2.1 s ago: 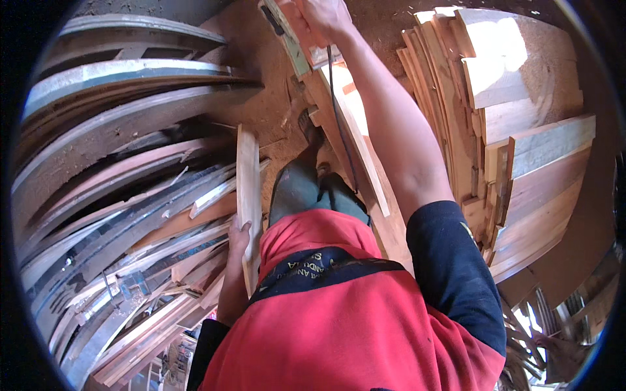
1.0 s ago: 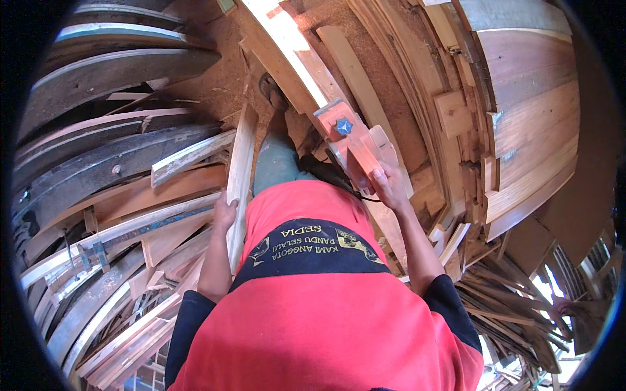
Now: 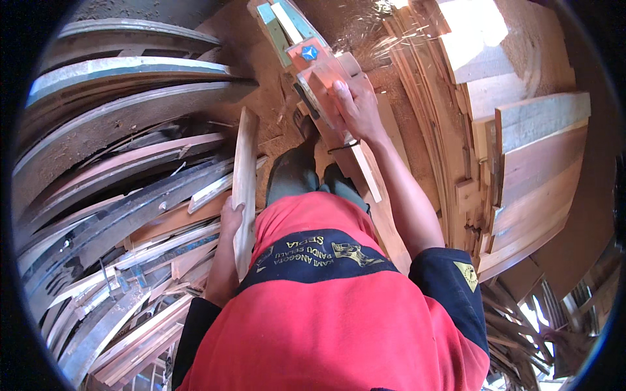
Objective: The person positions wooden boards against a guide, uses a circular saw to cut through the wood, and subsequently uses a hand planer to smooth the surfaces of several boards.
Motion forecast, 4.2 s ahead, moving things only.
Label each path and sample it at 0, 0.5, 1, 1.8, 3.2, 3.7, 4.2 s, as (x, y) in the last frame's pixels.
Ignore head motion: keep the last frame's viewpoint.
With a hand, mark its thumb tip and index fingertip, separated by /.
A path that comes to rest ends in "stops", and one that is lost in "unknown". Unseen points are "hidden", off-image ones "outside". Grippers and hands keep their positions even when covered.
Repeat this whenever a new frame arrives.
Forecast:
orange electric hand planer: (328, 86) (279, 18) (306, 51) (393, 233) (411, 273) (415, 278) (415, 278)
pale planed wooden board: (245, 186) (243, 188) (251, 200) (282, 222) (247, 176) (330, 146) (365, 162)
left hand: (241, 204)/(231, 196) (240, 207)/(231, 201) (249, 215)/(243, 208) (278, 239)/(272, 231) (236, 179)/(234, 166) (332, 141)/(327, 130) (386, 194)/(368, 180)
right hand: (336, 82)/(332, 94) outside (303, 35)/(303, 38) (403, 249)/(397, 242) (412, 285)/(418, 277) (394, 248)/(409, 232) (386, 239)/(392, 231)

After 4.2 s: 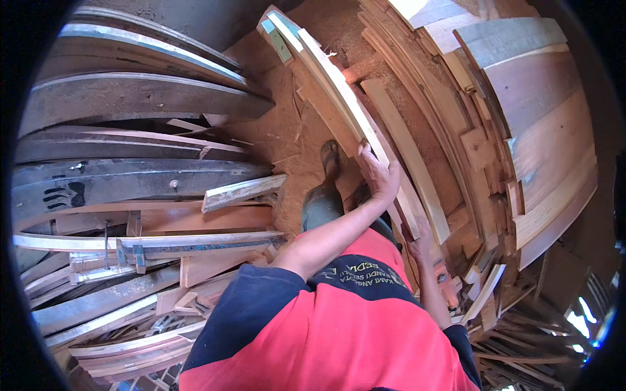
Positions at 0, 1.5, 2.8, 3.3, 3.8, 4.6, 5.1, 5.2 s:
pale planed wooden board: (364, 132) (336, 90) (332, 94) (332, 96) (346, 102) (373, 108) (363, 77) (363, 73)
left hand: (389, 158)/(366, 142) (335, 63)/(323, 66) (341, 70)/(315, 74) (343, 75)/(312, 78) (350, 68)/(325, 70) (314, 245)/(312, 245) stops
right hand: (403, 226)/(409, 216) (377, 167)/(384, 160) (387, 197)/(396, 184) (413, 234)/(418, 226) (416, 175)/(421, 164) (354, 95)/(366, 79) (363, 90)/(373, 69) (367, 91)/(374, 70)

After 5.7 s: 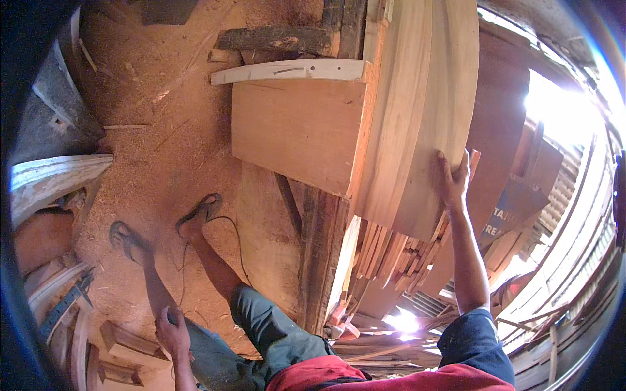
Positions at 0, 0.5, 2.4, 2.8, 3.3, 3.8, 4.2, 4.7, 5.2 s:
orange electric hand planer: (341, 322) (341, 322) (359, 318) (394, 259) (384, 256) (389, 244) (396, 230) (413, 202) (425, 165)
pale planed wooden board: (444, 122) (432, 150) (387, 131) (390, 114) (398, 131) (405, 132) (402, 137) (404, 140) (406, 147)
left hand: (178, 310)/(166, 310) (174, 305)/(164, 302) (410, 120)/(407, 90) (403, 118)/(400, 80) (410, 127)/(407, 91) (414, 132)/(411, 94) (412, 137)/(410, 92) (412, 139)/(410, 95) (417, 150)/(409, 101)
right hand: (441, 153)/(450, 145) (436, 151)/(445, 141) (365, 328)/(361, 322) (409, 277)/(389, 276) (399, 280)/(379, 277) (405, 267)/(386, 264) (413, 252)/(392, 255) (434, 219)/(411, 225) (455, 175)/(430, 184)

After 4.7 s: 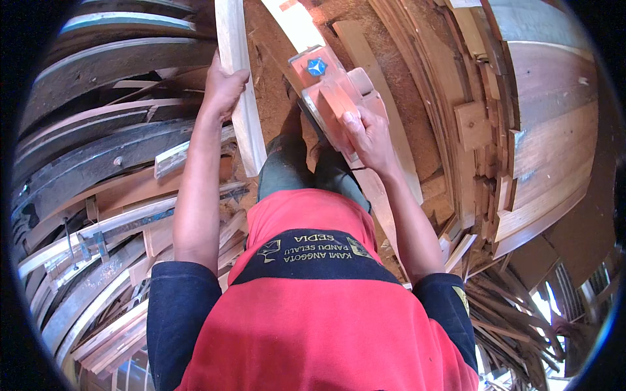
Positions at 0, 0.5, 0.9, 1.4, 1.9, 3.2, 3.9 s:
orange electric hand planer: (336, 99) (309, 60) (284, 27) outside outside outside (416, 248)
pale planed wooden board: (238, 80) (232, 87) (214, 104) (196, 107) (193, 91) (187, 80) (217, 86)
left hand: (246, 72)/(237, 47) (232, 86)/(225, 61) (221, 123)/(213, 99) (208, 132)/(199, 112) (204, 115)/(196, 95) (197, 106)/(189, 85) (207, 77)/(213, 72)
right hand: (343, 114)/(345, 125) (310, 56)/(319, 76) (281, 7)/(283, 25) outside outside outside (406, 263)/(422, 248)

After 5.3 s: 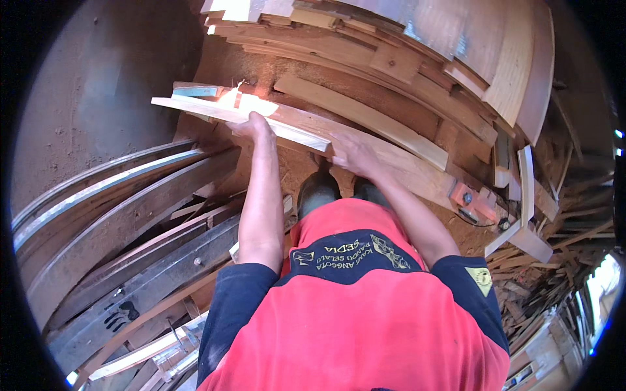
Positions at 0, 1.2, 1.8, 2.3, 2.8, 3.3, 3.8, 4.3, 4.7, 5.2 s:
wooden board with rough grey edge: (364, 115) (364, 115) (364, 115) (364, 115) (364, 115) (352, 112) (350, 107) (361, 117) (341, 89) (261, 96)
left hand: (250, 111)/(230, 112) (244, 104)/(231, 111) (240, 105)/(226, 111) (241, 105)/(224, 114) (239, 99)/(221, 113) (274, 192)/(272, 191) (309, 210)/(309, 210) (311, 208)/(313, 207) (276, 194)/(281, 186) (205, 139)/(216, 126)
right hand: (334, 158)/(335, 136) (332, 153)/(330, 138) (333, 151)/(334, 140) (331, 154)/(329, 143) (342, 155)/(341, 137) (404, 152)/(408, 128) (410, 150)/(419, 141) (416, 160)/(421, 151) (399, 146)/(397, 134) (325, 145)/(326, 135)

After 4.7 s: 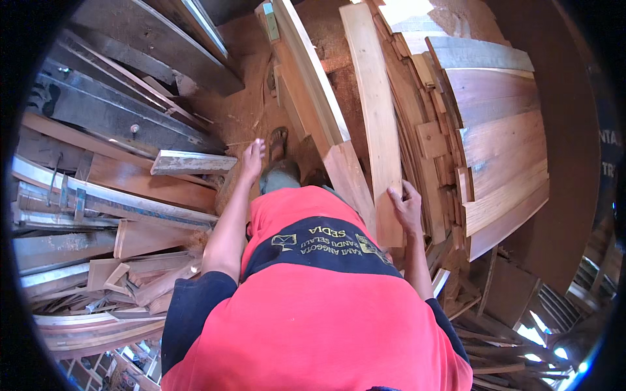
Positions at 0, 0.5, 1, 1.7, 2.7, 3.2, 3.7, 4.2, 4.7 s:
wooden board with rough grey edge: (379, 122) (332, 65) (333, 45) (311, 41) (306, 46) (310, 61) stops
left hand: (256, 140)/(262, 139) (277, 44)/(288, 48) (301, 24)/(289, 25) (316, 19)/(290, 17) (311, 17)/(293, 13) (312, 5)/(280, 3) (301, 2)/outside stops
right hand: (389, 190)/(392, 181) (360, 139)/(362, 134) (354, 120)/(365, 113) (338, 104)/(345, 94) (331, 102)/(345, 91) (344, 159)/(354, 149) (341, 142)/(347, 138) stops

